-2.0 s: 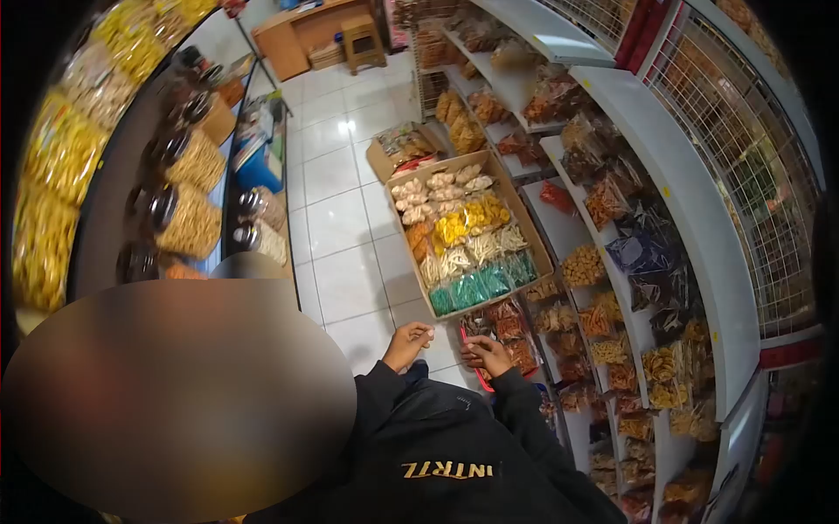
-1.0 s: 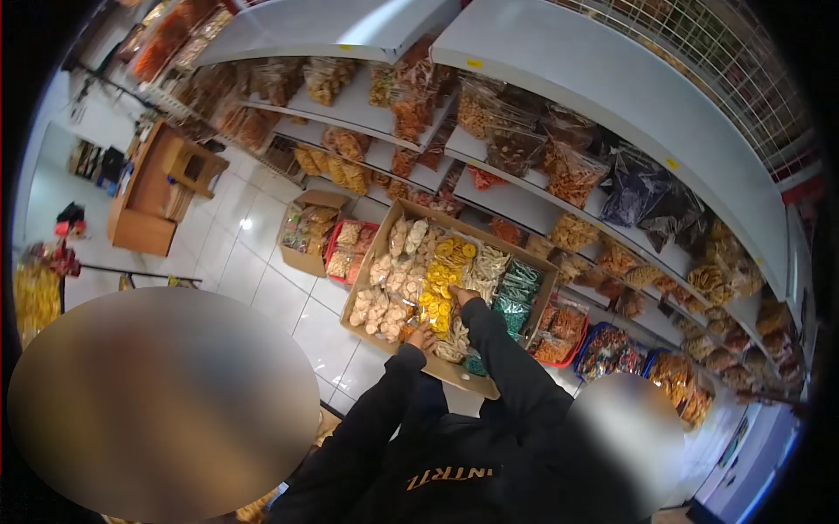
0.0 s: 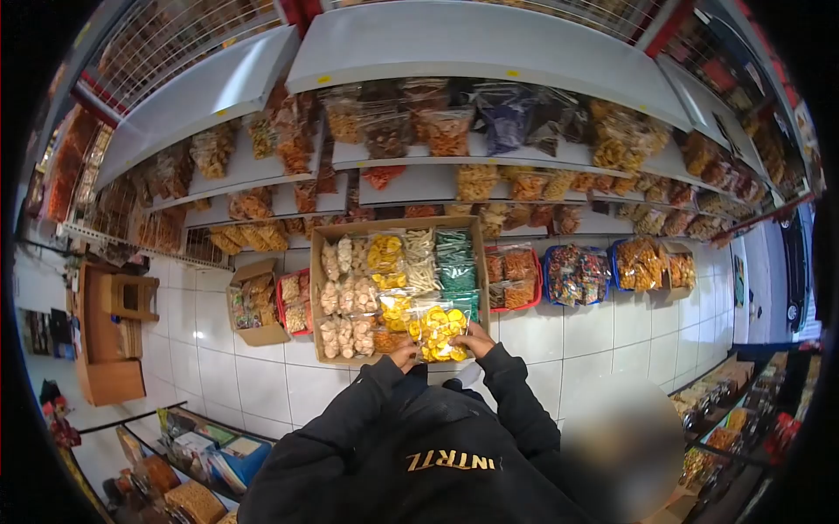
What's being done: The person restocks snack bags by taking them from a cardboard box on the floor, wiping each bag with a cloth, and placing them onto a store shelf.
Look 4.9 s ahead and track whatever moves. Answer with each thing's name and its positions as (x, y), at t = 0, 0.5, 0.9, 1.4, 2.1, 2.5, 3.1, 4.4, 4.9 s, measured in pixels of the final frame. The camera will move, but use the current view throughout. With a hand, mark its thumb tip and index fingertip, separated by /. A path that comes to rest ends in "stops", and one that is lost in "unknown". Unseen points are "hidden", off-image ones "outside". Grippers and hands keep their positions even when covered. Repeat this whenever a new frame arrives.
bunch of clear bags of yellow banana chips: (439, 331) (541, 336) (613, 359) (662, 341) (693, 244) (700, 228) (701, 255) (716, 244) (708, 242)
folded pale pink cloth: hidden (731, 138) (731, 138) (731, 138) (731, 138) (738, 153) (742, 237) (737, 237) (731, 238)
left hand: (422, 347)/(426, 333) (547, 353)/(550, 336) (636, 373)/(637, 338) (694, 364)/(694, 336) (728, 260)/(721, 238) (731, 229)/(725, 221) (731, 238)/(724, 230) (749, 264)/(747, 244) (744, 247)/(736, 238)
right hand: (449, 340)/(448, 323) (591, 373)/(585, 347) (660, 398)/(659, 376) (702, 359)/(702, 342) (757, 186)/(752, 189) (744, 168)/(739, 164) (744, 250)/(747, 240) (736, 253)/(733, 244) (730, 252)/(726, 244)

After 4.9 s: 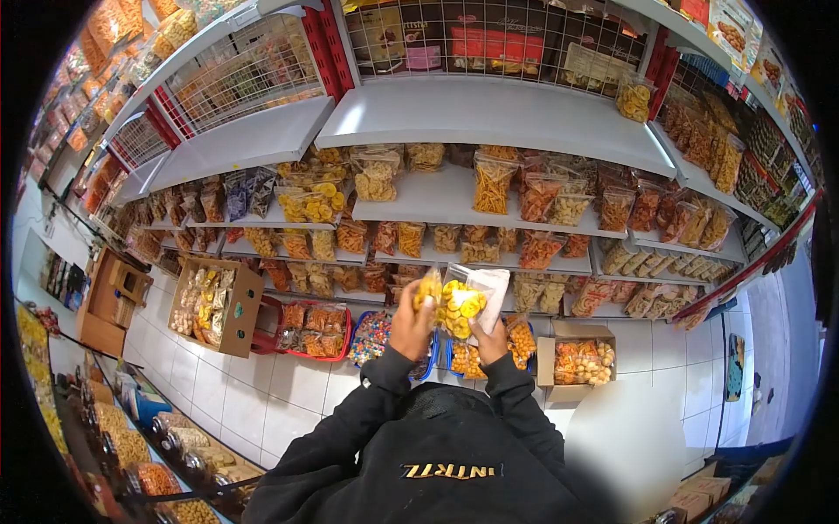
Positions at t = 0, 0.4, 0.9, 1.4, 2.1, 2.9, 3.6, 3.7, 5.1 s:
bunch of clear bags of yellow banana chips: (454, 304) (435, 309) (431, 308) (385, 303) (359, 272) (349, 267) (352, 297) (349, 304) (391, 299)
folded pale pink cloth: (489, 295) (469, 300) (481, 283) (389, 263) (381, 293) (363, 245) (347, 254) (340, 259) (442, 131)
left hand: (431, 301)/(421, 286) (420, 303)/(430, 298) (420, 304)/(433, 305) (376, 272)/(396, 271) (343, 257)/(361, 262) (341, 268)/(351, 266) (351, 268)/(365, 268) (349, 266)/(363, 265) (357, 283)/(380, 292)
right hand: (471, 319)/(476, 307) (460, 329)/(458, 313) (472, 309)/(481, 291) (396, 296)/(377, 269) (378, 284)/(386, 278) (347, 267)/(363, 257) (338, 280)/(335, 257) (331, 285)/(327, 262) (455, 132)/(459, 120)

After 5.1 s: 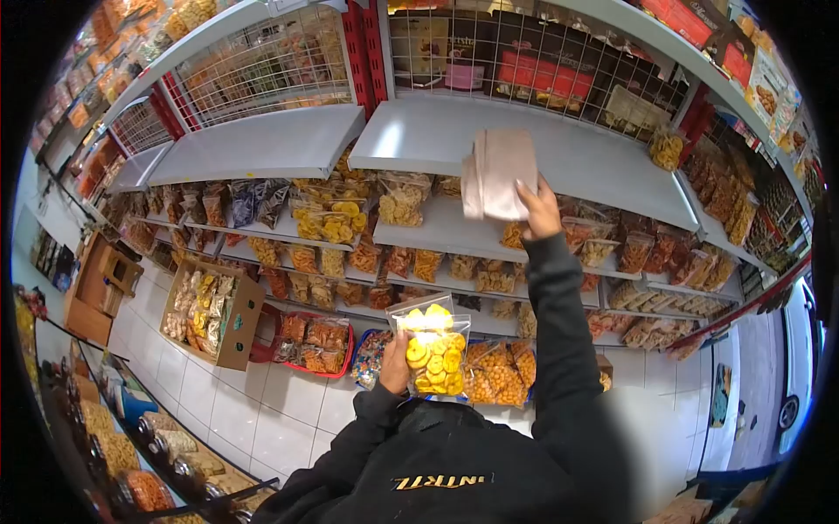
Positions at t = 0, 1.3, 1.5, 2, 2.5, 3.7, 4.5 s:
bunch of clear bags of yellow banana chips: (434, 350) (540, 371) (576, 382) (638, 407) (643, 366) (711, 176) (680, 163)
folded pale pink cloth: (499, 174) (491, 151) stops
left hand: (399, 332)/(420, 340) (524, 376)/(512, 382) (548, 385)/(536, 397) (629, 419)/(621, 420) (637, 363)/(635, 363) (717, 186)/(707, 162) (689, 168)/(667, 139)
right hand: (520, 181)/(520, 165) (551, 376)/(562, 362) (605, 383)/(610, 372) (646, 415)/(652, 394) (651, 378)/(651, 357) (713, 189)/(715, 174) (680, 173)/(687, 159)

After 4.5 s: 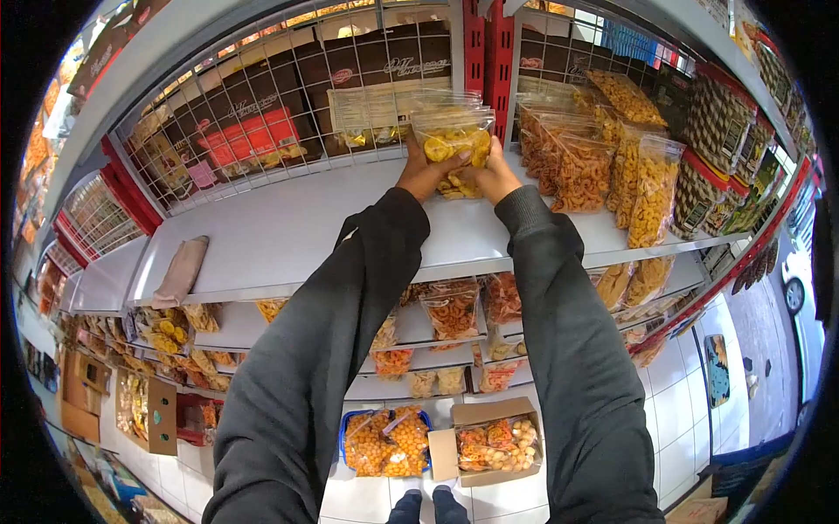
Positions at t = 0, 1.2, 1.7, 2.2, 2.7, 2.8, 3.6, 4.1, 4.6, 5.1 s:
bunch of clear bags of yellow banana chips: hidden hidden (137, 417) (137, 417) (137, 417) (137, 417) (137, 413) (126, 400) (130, 386) (94, 390)
left hand: (465, 154)/(422, 124) (345, 497)/(346, 488) outside (182, 522)/(187, 520) (122, 466)/(127, 466) (120, 458)/(126, 459) (134, 416)/(131, 412) (120, 398)/(122, 399) (127, 381)/(131, 381) (91, 394)/(97, 384)
right hand: (456, 171)/(477, 136) (376, 476)/(371, 458) outside (190, 509)/(192, 508) (132, 457)/(135, 457) (129, 450)/(131, 450) (143, 422)/(146, 421) (127, 401)/(131, 407) (127, 379)/(133, 385) (93, 393)/(97, 392)

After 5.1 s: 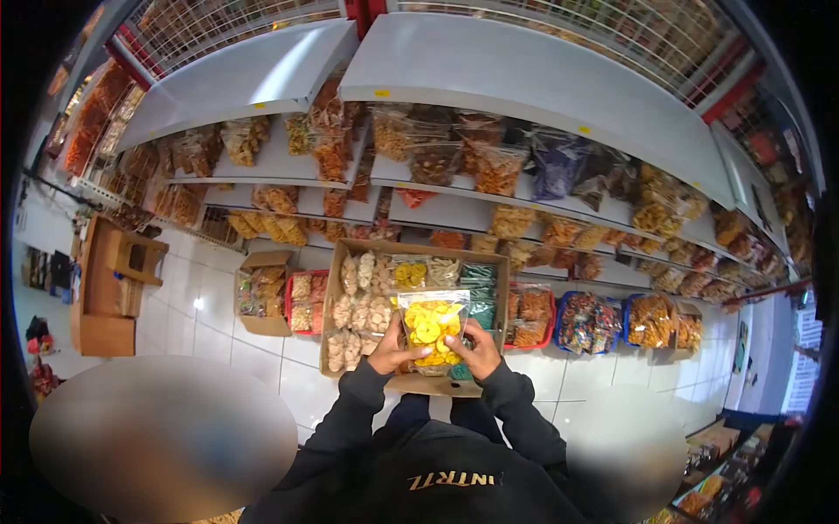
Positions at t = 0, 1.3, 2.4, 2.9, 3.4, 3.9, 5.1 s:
folded pale pink cloth: (760, 208) (760, 208) (760, 208) (778, 234) (754, 318) (740, 303) (732, 308)
bunch of clear bags of yellow banana chips: (433, 329) (684, 465) (746, 319) (750, 311) (735, 322) (743, 313) (733, 319)
left hand: (428, 348)/(418, 309) (673, 486)/(684, 459) (748, 333)/(742, 312) (753, 317)/(745, 305) (737, 315)/(733, 302) (750, 307)/(743, 295) (738, 323)/(734, 317)
right hand: (448, 340)/(447, 330) (678, 476)/(690, 461) (783, 224)/(780, 226) (782, 245)/(780, 232) (755, 332)/(758, 322) (745, 310)/(738, 306) (735, 322)/(730, 312)

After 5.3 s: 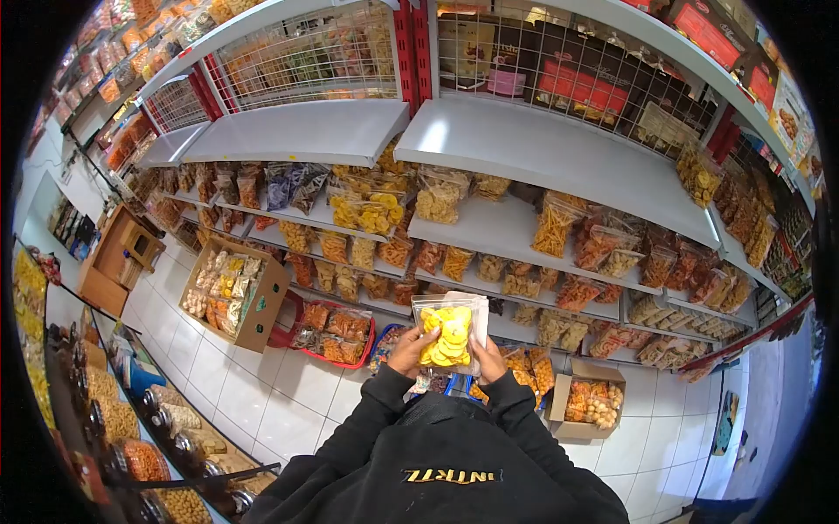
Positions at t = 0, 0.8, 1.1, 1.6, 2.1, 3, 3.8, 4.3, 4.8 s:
folded pale pink cloth: (476, 327) (459, 311) (442, 313) (414, 326) (477, 329) (474, 331) (454, 315) (432, 327) (431, 360)
bunch of clear bags of yellow banana chips: (446, 334) (443, 348) (425, 351) (426, 301) (409, 297) (436, 320) (434, 356) (415, 362) (432, 343)
left hand: (435, 329)/(445, 326) (431, 317)/(449, 312) (413, 300)/(435, 303) (415, 291)/(433, 307) (388, 274)/(408, 281) (393, 300)/(421, 306) (421, 311)/(439, 318) (411, 322)/(428, 323) (418, 322)/(432, 331)
right hand: (472, 337)/(466, 327) (457, 341)/(448, 318) (436, 343)/(424, 324) (424, 358)/(406, 340) (483, 330)/(483, 322) (471, 332)/(470, 321) (445, 340)/(443, 309) (418, 346)/(415, 322) (435, 393)/(418, 367)

